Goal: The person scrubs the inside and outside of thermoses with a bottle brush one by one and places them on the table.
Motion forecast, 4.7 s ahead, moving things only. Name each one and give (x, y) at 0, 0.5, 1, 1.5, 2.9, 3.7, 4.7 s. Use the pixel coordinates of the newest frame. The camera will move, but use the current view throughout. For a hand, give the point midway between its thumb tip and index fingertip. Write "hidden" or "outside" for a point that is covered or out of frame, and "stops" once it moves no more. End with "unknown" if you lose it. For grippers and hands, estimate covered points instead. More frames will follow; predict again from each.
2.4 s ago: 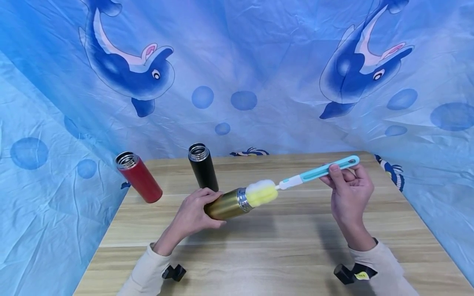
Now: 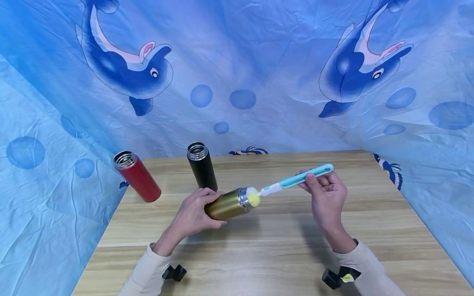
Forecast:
gold thermos: (225, 206) (227, 206) (228, 207) (230, 208) (232, 210) stops
sponge bottle brush with turquoise handle: (274, 188) (273, 190) (268, 193) (263, 198) (255, 202) stops
left hand: (221, 210) (222, 211) (224, 212) (227, 213) stops
right hand: (306, 174) (306, 178) (301, 181) (295, 187) (285, 193) (285, 192) (284, 188)

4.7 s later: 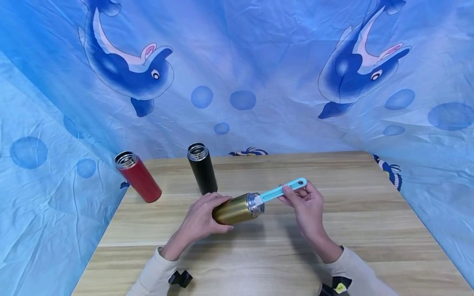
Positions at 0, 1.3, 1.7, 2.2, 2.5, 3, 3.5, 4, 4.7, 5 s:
sponge bottle brush with turquoise handle: (253, 201) (260, 196) (262, 195) (261, 195) (259, 196) (253, 201) (263, 196) (265, 197) (271, 195) (275, 193)
right hand: (283, 188) (291, 179) (295, 179) (292, 180) (290, 182) (282, 188) (293, 182) (296, 183) (304, 180) (309, 179)

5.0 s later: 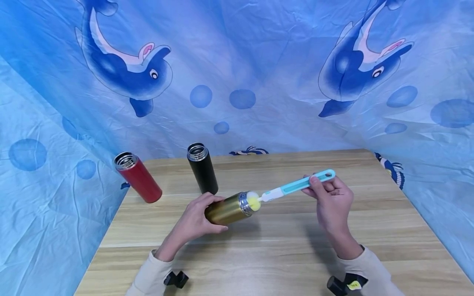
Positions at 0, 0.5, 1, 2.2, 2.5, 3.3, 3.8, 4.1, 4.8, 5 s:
gold thermos: (226, 210) (223, 211) (219, 211) (217, 210) (216, 210) (212, 207) (217, 211) stops
sponge bottle brush with turquoise handle: (276, 193) (277, 193) (281, 192) (289, 190) (288, 190) (301, 190) (292, 193) (293, 189) (292, 190) (292, 184)
left hand: (222, 216) (220, 217) (216, 217) (214, 215) (212, 216) (207, 213) (211, 216) stops
right hand: (309, 178) (312, 178) (317, 179) (328, 178) (327, 179) (342, 178) (331, 180) stops

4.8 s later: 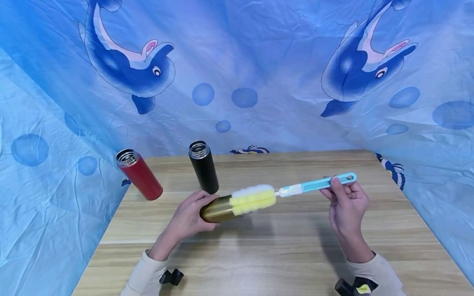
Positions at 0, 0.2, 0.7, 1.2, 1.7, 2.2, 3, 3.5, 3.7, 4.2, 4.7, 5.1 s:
gold thermos: (221, 209) (221, 210) (221, 210) (219, 210) (218, 207) (217, 206) (217, 205) (218, 214) (221, 215) (228, 213) (233, 213) (237, 213)
sponge bottle brush with turquoise handle: (294, 189) (295, 184) (295, 183) (296, 184) (298, 189) (299, 197) (303, 194) (309, 190) (312, 186) (314, 182) (311, 180) (308, 179)
left hand: (214, 213) (215, 214) (215, 215) (215, 214) (213, 211) (212, 209) (212, 211) (218, 211) (221, 212) (224, 209) (228, 208) (231, 207)
right hand: (333, 180) (335, 179) (333, 179) (334, 180) (335, 183) (336, 184) (340, 182) (349, 181) (352, 181) (356, 179) (352, 177) (347, 175)

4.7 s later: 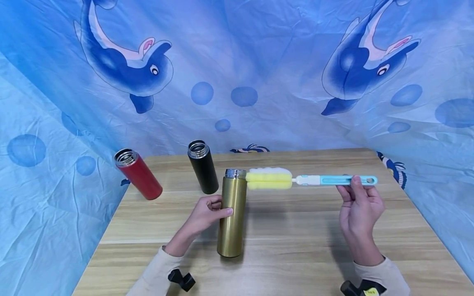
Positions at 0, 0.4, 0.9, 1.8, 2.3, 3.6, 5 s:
gold thermos: (233, 214) (237, 214) (242, 215) (240, 206) (240, 205) (238, 199) (237, 202)
sponge bottle brush with turquoise handle: (312, 180) (308, 179) (304, 177) (298, 189) (295, 201) (295, 220) (297, 202)
left hand: (228, 209) (231, 208) (234, 207) (231, 199) stops
right hand: (353, 177) (349, 175) (344, 174) (335, 181) (331, 191) (331, 208) (333, 195)

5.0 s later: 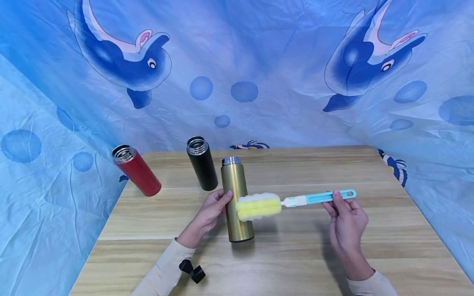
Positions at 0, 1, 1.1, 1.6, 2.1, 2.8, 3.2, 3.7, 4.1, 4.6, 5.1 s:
sponge bottle brush with turquoise handle: (298, 201) (298, 193) (298, 192) (298, 185) (297, 178) (295, 171) (294, 171) (293, 174) (292, 180) (292, 190) (291, 199)
right hand: (334, 193) (335, 186) (336, 185) (335, 180) (334, 174) (333, 170) (333, 169) (332, 171) (330, 177) (329, 183) (328, 188)

